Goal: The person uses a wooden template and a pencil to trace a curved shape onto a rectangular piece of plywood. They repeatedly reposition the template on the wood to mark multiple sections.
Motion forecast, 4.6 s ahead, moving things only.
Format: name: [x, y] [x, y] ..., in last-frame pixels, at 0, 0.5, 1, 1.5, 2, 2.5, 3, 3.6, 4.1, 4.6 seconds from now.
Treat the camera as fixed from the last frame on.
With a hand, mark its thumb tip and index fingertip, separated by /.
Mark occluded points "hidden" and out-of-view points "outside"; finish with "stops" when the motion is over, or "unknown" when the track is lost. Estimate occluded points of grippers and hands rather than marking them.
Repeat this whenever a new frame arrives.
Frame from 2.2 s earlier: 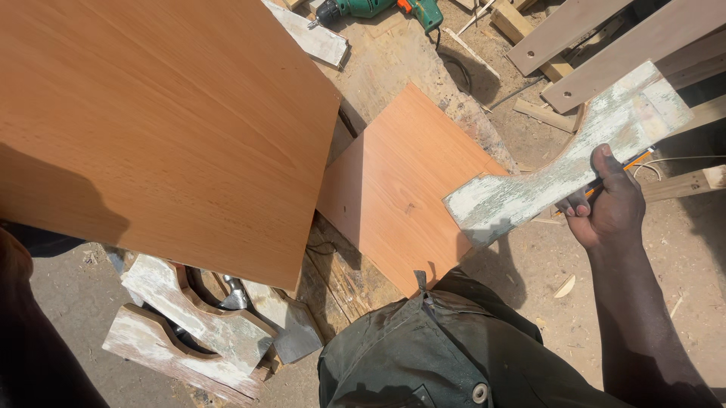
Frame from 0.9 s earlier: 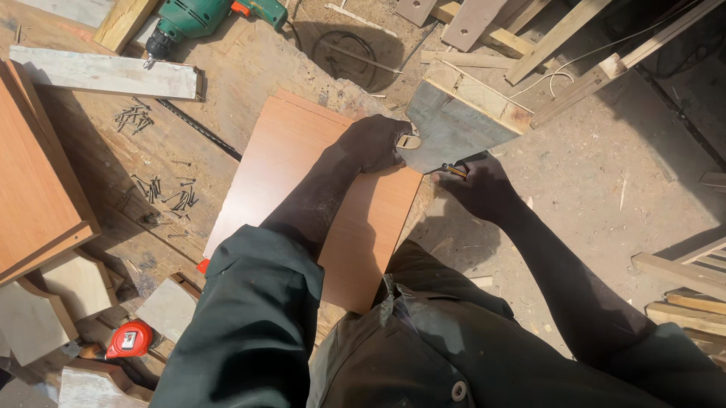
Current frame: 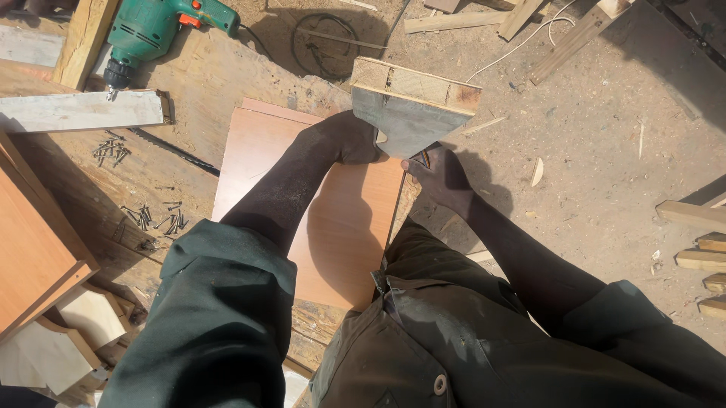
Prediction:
curved wooden template: [411, 108] [425, 112] [441, 104] [438, 105] [443, 104] [438, 106] [421, 106] [442, 97] [430, 107] [433, 110]
orange pencil: [422, 159] [424, 163] [442, 184] [393, 190] [385, 189] [466, 75] [385, 81] [347, 25] [306, 131] [324, 106]
left hand: [377, 156]/[384, 139] [383, 155]/[376, 149] [377, 150]/[375, 146] [379, 154]/[374, 145] [385, 147]/[382, 138] [376, 152]/[400, 133] [419, 170]/[384, 96] [437, 156]/[395, 130] [417, 153]/[383, 136] [417, 155]/[379, 126]
right hand: [410, 165]/[413, 172] [417, 169]/[419, 177] [434, 178]/[425, 181] [379, 189]/[376, 175] [373, 188]/[386, 188] [402, 72]/[410, 53] [358, 79]/[375, 94] [334, 10]/[341, 24] [299, 136]/[323, 147] [318, 111]/[335, 114]

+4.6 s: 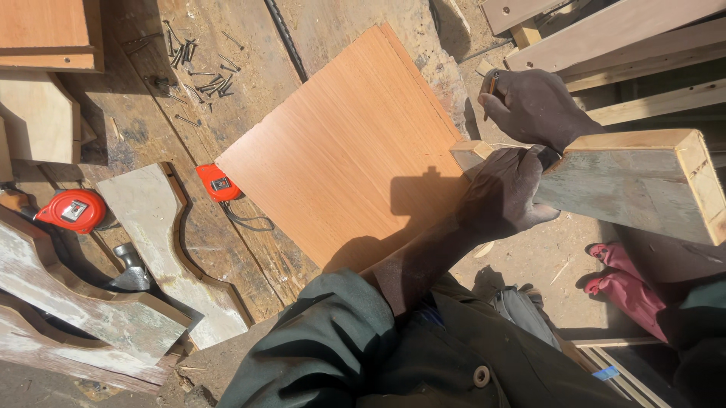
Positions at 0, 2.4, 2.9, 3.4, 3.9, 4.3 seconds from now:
curved wooden template: [618, 181] outside outside outside outside outside
orange pencil: [490, 95] [409, 76] [404, 76] [413, 71] stops
left hand: [552, 202]/[550, 156] [386, 22]/[376, 7] [365, 17]/[369, 1] [440, 30]/outside [439, 44]/outside [437, 49]/outside
right hand: [484, 95]/[490, 109] [428, 52]/[428, 63] [422, 64]/[427, 69] [410, 73]/[421, 70] [410, 78]/[415, 65] [410, 82]/[426, 73]

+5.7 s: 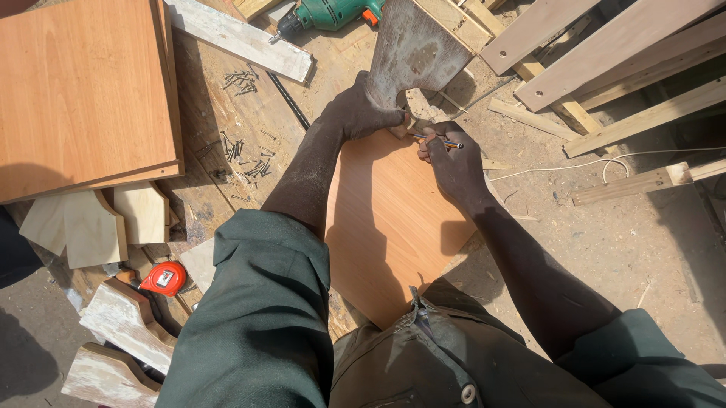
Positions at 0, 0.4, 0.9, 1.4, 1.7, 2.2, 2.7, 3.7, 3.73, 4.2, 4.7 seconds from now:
curved wooden template: [417, 54] [418, 55] [419, 56] [418, 59] [426, 58] [425, 55] [423, 56] [371, 190] [371, 188] [307, 212] [290, 200]
orange pencil: [437, 139] [424, 153] [413, 165] [387, 155] [373, 150] [449, 147] [435, 125] hidden hidden hidden hidden
rectangular orange plywood panel: [391, 213] [391, 213] [391, 213] [391, 213] [391, 213] [391, 213] [391, 213] [370, 230] [371, 228] [391, 219] [397, 203]
left hand: [405, 115]/[373, 81] [404, 116]/[373, 83] [404, 117]/[375, 85] [406, 121]/[371, 84] [403, 119]/[373, 88] [401, 116]/[373, 88] [402, 116]/[373, 85] [285, 279]/[269, 267] [290, 287]/[279, 276] [298, 266]/[284, 252] [288, 262]/[259, 220]
right hand: [429, 135]/[426, 142] [416, 148]/[409, 153] [405, 161]/[395, 163] [375, 157]/[382, 175] [379, 156]/[383, 162] [432, 147]/[433, 143] [424, 130]/[415, 130] [312, 223]/[323, 218] [311, 231]/[323, 220] [267, 248]/[294, 259] [277, 240]/[292, 232]

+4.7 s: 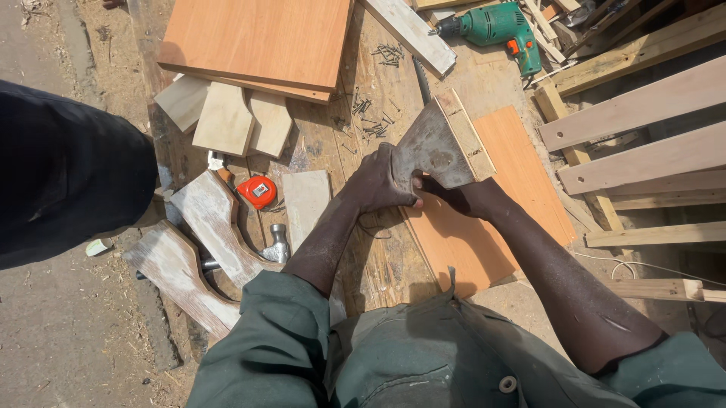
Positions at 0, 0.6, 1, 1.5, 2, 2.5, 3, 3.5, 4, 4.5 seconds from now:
orange pencil: hidden [432, 194] [430, 192] [415, 198] [441, 186] hidden hidden hidden [439, 208] [440, 210]
left hand: [419, 199]/[395, 158] [428, 191]/[397, 148] [425, 190]/[395, 155] [425, 194]/[395, 158] [422, 190]/[394, 156] [425, 187]/[398, 152] stops
right hand: [414, 177]/[418, 179] [415, 210]/[415, 196] [423, 203]/[417, 197] [407, 212]/[417, 196] [433, 197]/[430, 197] [431, 168]/[434, 166] [432, 176]/[448, 181] [423, 167]/[425, 168] [429, 208]/[424, 201] [426, 205]/[420, 206]

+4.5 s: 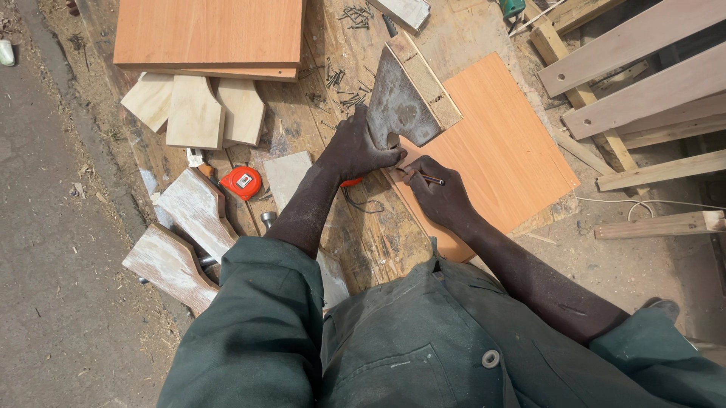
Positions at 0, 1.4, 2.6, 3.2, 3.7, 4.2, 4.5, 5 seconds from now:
curved wooden template: [408, 100] [445, 195] [474, 208] [479, 215] [469, 218] [463, 206] [463, 211] [452, 214]
orange pencil: [423, 176] hidden hidden hidden hidden hidden hidden [517, 249]
left hand: [402, 152]/[372, 119] [439, 221]/[451, 178] [449, 269]/[419, 249] [438, 270]/[436, 271] [460, 278]/[424, 259] [459, 266]/[420, 243] [464, 269]/[424, 243] [466, 255]/[426, 233]
right hand: [408, 173]/[403, 174] [466, 205]/[465, 146] [471, 297]/[495, 292] [465, 319]/[494, 312] [463, 305]/[473, 288] [469, 283]/[473, 268] [471, 286]/[474, 274] [494, 280]/[491, 262]

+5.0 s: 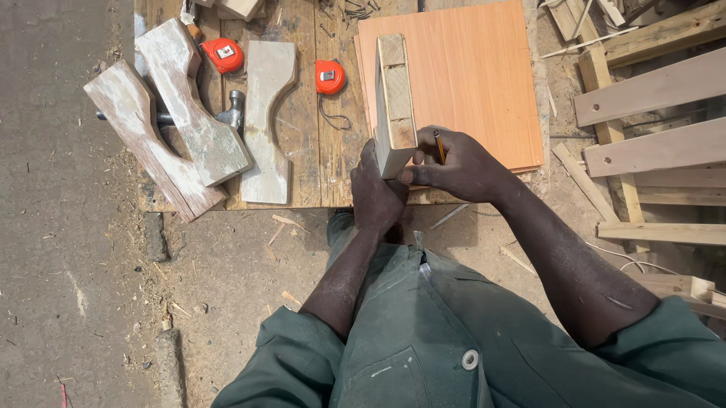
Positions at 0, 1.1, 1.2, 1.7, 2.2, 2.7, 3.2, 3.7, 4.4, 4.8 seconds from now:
curved wooden template: [394, 108] [364, 124] [363, 122] [359, 132] [366, 140] [375, 142] [381, 141] [393, 132] [399, 122] [287, 115]
orange pencil: [440, 147] [425, 134] [425, 140] [427, 116] [422, 95] [411, 95] [418, 120] [437, 160] [445, 170] [422, 146]
left hand: [403, 172]/[371, 139] [404, 166]/[396, 158] [404, 164]/[396, 156] [402, 169]/[389, 170] [396, 191]/[392, 170] [410, 171]/[380, 159] [412, 163]/[377, 145] [418, 168]/[372, 136] [402, 170]/[370, 137] [354, 170]/[350, 176]
right hand: [405, 170]/[413, 161] [423, 131]/[412, 132] [420, 135]/[410, 134] [417, 119]/[413, 132] [409, 92]/[409, 109] [397, 94]/[396, 114] [403, 117]/[403, 128] [411, 149]/[411, 163] [424, 176]/[427, 195] [410, 169]/[415, 177]

